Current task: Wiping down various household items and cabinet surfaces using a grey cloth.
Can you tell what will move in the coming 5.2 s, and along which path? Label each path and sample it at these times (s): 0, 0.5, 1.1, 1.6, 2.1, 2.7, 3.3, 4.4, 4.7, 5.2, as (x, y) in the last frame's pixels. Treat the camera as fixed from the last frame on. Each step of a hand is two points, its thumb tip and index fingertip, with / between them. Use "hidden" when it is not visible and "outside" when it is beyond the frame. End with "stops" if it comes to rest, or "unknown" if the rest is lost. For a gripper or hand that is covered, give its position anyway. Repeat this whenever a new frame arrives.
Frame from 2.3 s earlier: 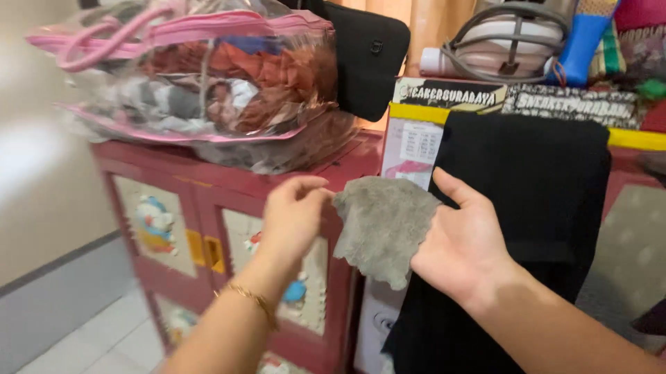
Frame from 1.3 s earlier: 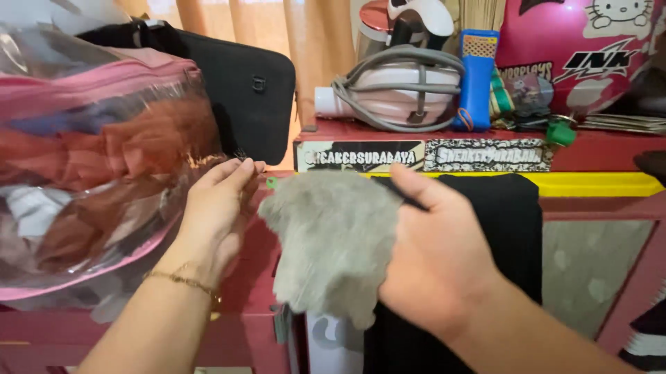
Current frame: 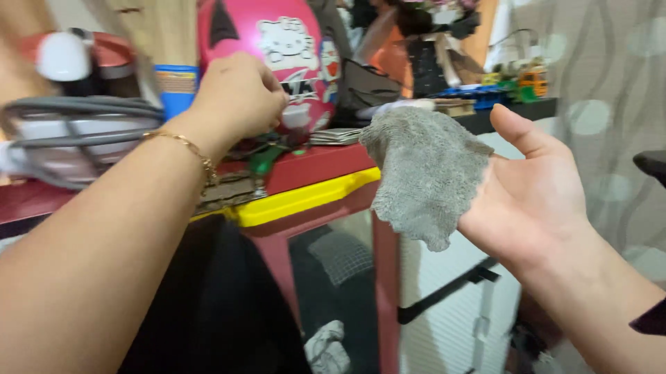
grey cloth: (425, 172) (144, 238) outside outside outside outside outside outside stops
left hand: (282, 97)/(277, 97) outside outside outside outside outside outside outside outside outside
right hand: (497, 110)/(423, 121) (182, 150)/(84, 172) outside outside outside outside outside outside outside outside

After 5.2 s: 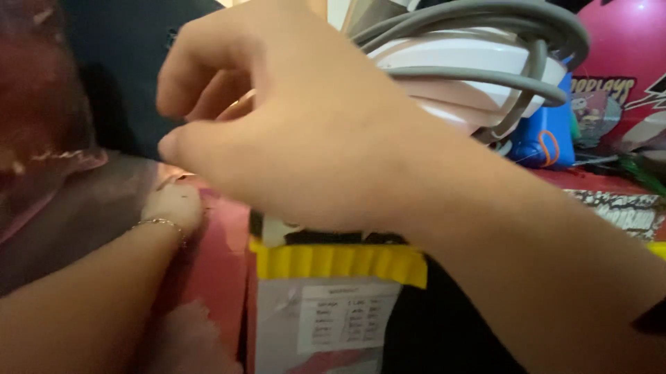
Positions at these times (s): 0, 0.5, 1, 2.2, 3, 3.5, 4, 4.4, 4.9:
grey cloth: (185, 343) (185, 343) (185, 343) (253, 280) (242, 312) (223, 338) (252, 348) (239, 293) (226, 315)
left hand: (197, 204)/(188, 195) (187, 201)/(176, 194) (181, 173)/(186, 170) outside (188, 372)/(168, 317) outside/(116, 304) outside/(165, 329) outside/(170, 344) (262, 311)/(244, 269)
right hand: (180, 156)/(187, 130) (178, 142)/(184, 125) (201, 107)/(214, 107) (162, 362)/(184, 312) outside outside outside/(234, 358) (206, 346)/(216, 281) (288, 176)/(259, 158)

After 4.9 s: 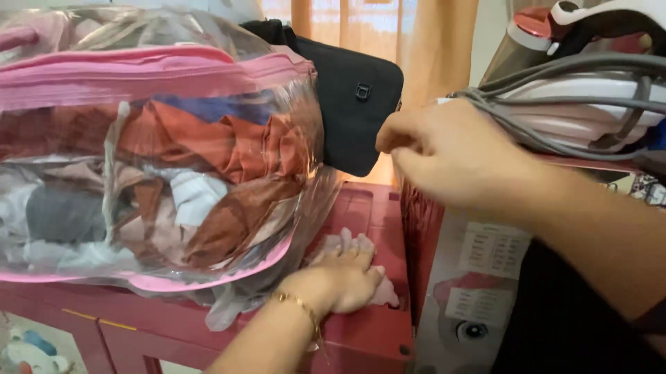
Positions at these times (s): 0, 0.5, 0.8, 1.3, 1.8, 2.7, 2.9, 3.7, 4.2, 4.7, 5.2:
grey cloth: (352, 264) (363, 229) (354, 205) (349, 223) (360, 252) (363, 190) (354, 173) (376, 187) (370, 189) (368, 182) (364, 183)
left hand: (377, 263)/(365, 238) (399, 239)/(386, 218) (373, 219)/(370, 216) (368, 229)/(357, 206) (387, 261)/(369, 231) (381, 203)/(381, 200) (387, 185)/(379, 182) (406, 203)/(392, 185) (410, 206)/(398, 185) (402, 195)/(394, 190) (382, 189)/(382, 188)
right hand: (404, 151)/(388, 145) (418, 143)/(417, 143) (428, 147)/(385, 141) (408, 179)/(398, 176) (411, 157)/(404, 161) (394, 110)/(386, 105) (396, 105)/(384, 98) (429, 108)/(429, 113) (445, 114)/(431, 110) (408, 102)/(405, 98) (414, 97)/(403, 93)

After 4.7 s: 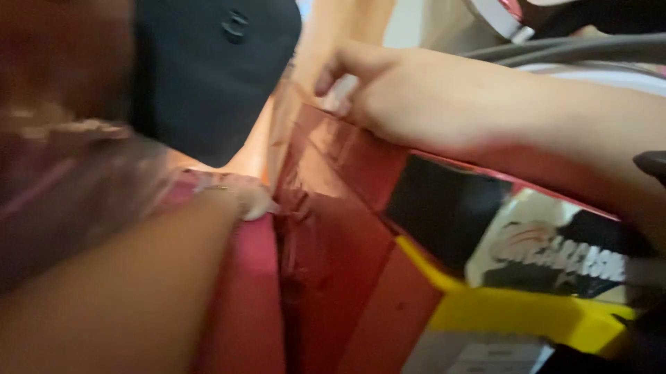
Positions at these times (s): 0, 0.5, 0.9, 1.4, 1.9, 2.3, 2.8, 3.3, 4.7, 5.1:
grey cloth: (237, 191) (229, 188) (195, 183) (174, 187) (175, 175) (202, 180) (192, 212) (174, 268) (241, 357) (247, 339)
left hand: (280, 211)/(270, 201) (254, 196)/(253, 194) (206, 180)/(198, 170) (202, 191)/(177, 175) (208, 165)/(173, 163) (234, 181)/(232, 171) (199, 184)/(155, 186) (244, 247)/(164, 227) outside outside/(279, 330)
right hand: (334, 103)/(324, 94) (338, 96)/(318, 85) (296, 63)/(290, 73) (302, 98)/(292, 87) (272, 80)/(272, 60) (307, 100)/(288, 78) (306, 109)/(290, 84) (318, 118)/(306, 96) (312, 113)/(311, 86) (312, 116)/(314, 88)

